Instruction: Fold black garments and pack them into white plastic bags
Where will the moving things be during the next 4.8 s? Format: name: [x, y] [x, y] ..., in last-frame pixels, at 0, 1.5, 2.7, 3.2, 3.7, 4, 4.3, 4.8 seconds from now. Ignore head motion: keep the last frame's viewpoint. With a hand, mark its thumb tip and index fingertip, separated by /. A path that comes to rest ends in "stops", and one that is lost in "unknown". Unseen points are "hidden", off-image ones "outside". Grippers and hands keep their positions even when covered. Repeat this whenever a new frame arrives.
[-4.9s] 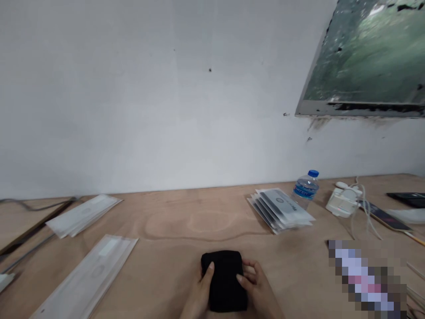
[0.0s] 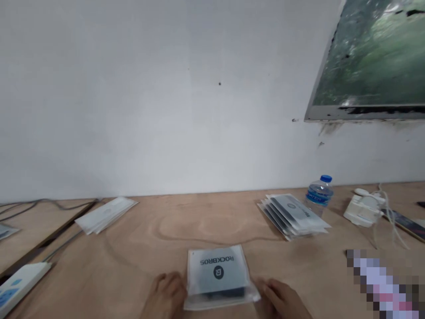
black balaclava: [218, 276] [286, 198] [293, 206] [255, 259] [214, 278] [184, 281] [201, 288] [195, 283]
white plastic bag with logo: [218, 276] [288, 198] [294, 206] [252, 257] [207, 276] [174, 280] [188, 289] [179, 286]
right hand: [257, 279]/[262, 292] [295, 212]/[293, 216] [294, 228]/[292, 225] [219, 265]/[223, 268] [217, 262]/[218, 267] [236, 249]/[237, 253] [201, 258]/[203, 265] [207, 266]/[208, 268]

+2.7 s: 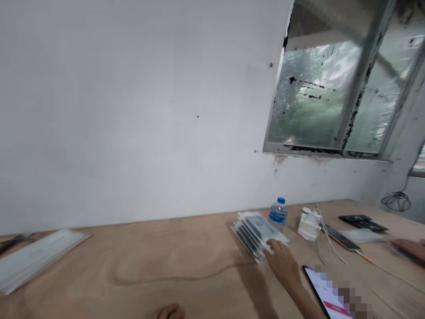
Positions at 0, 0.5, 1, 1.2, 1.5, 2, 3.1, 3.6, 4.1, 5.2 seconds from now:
black balaclava: [263, 229] [232, 295] outside outside outside outside [188, 311] outside outside [184, 272]
white plastic bag with logo: [264, 229] [230, 292] outside outside outside outside outside outside stops
right hand: [266, 252]/[264, 249] [194, 311]/[199, 315] [192, 306]/[193, 313] [213, 284]/[214, 289] [174, 302]/[175, 313] [181, 313]/[181, 317] [195, 280]/[189, 288] [187, 304]/[191, 313] [240, 299]/[240, 299] [267, 251]/[259, 248]

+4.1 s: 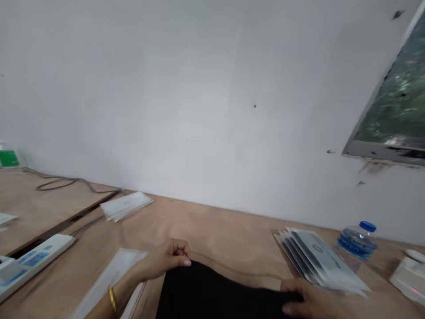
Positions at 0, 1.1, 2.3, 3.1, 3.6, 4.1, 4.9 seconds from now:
black balaclava: [219, 296] [225, 253] [225, 253] [225, 253] [225, 253] [225, 253] hidden
black balaclava: [323, 257] [322, 252] [219, 318] outside outside [228, 300] [228, 253]
white plastic bag with logo: [326, 260] [326, 255] [223, 311] [105, 296] [117, 278] stops
right hand: [283, 306]/[281, 305] [324, 273]/[311, 265] [243, 305]/[233, 305] unknown

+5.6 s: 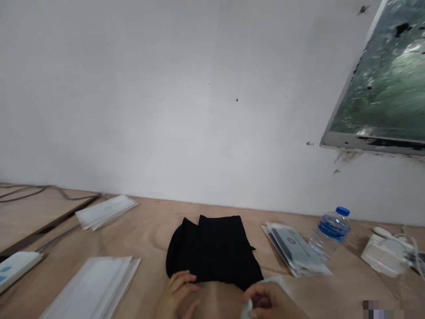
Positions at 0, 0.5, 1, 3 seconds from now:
black balaclava: [258, 279] [202, 318] [210, 318] [222, 267]
white plastic bag with logo: [267, 295] [199, 316] outside [68, 300]
left hand: [196, 304]/[199, 292] [180, 284]/[182, 303] [190, 295]/[198, 302] [176, 217]/[174, 218]
right hand: [254, 313]/[243, 306] [239, 308]/outside [221, 315]/[212, 302] [278, 231]/[278, 230]

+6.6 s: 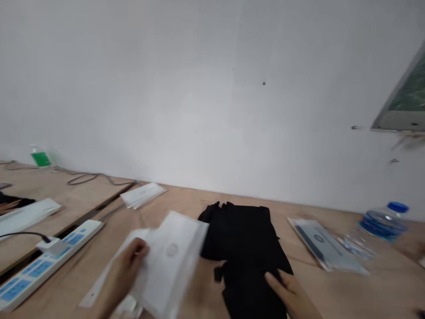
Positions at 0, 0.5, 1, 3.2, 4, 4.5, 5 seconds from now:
black balaclava: [252, 289] [240, 298] [240, 283] [238, 231] stops
black balaclava: [323, 243] [323, 243] [323, 243] [241, 278] [256, 280] [231, 294] [243, 277]
white plastic bag with logo: [169, 261] [139, 255] [139, 255] [139, 255] [139, 255] hidden hidden
white plastic bag with logo: [326, 245] [326, 245] [326, 245] [236, 280] [171, 267] [138, 249] [138, 249]
left hand: [150, 248]/[145, 258] [223, 282]/[230, 249] [201, 254]/[201, 255] [219, 264]/[226, 276] [159, 254]/[153, 265] [231, 311]/[241, 272] [198, 258]/[197, 259]
right hand: [264, 273]/[258, 275] [248, 280]/[237, 265] unknown

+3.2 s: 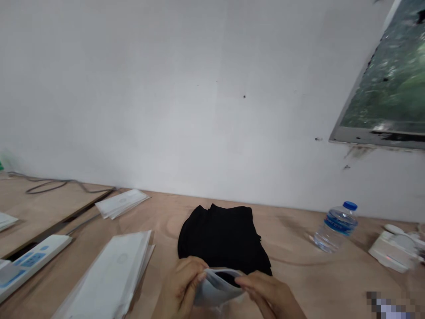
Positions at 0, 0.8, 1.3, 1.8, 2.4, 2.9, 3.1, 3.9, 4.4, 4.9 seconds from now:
black balaclava: [222, 284] [239, 285] [213, 302] [225, 283] [226, 232] [223, 221] [222, 216] stops
white plastic bag with logo: [219, 287] [152, 282] [114, 266] [114, 266] [114, 266] [114, 266] [114, 266] [111, 254] [120, 235] [121, 236]
left hand: [202, 272]/[209, 284] [139, 269]/[131, 282] outside/[224, 278] [181, 269]/[180, 270] [186, 232]/[191, 230] [187, 241]/[202, 225] [192, 232]/[203, 217] [131, 267]/[138, 248] [164, 226]/[167, 219] [189, 216]/[192, 219]
right hand: [248, 290]/[235, 286] [252, 270]/[249, 264] unknown

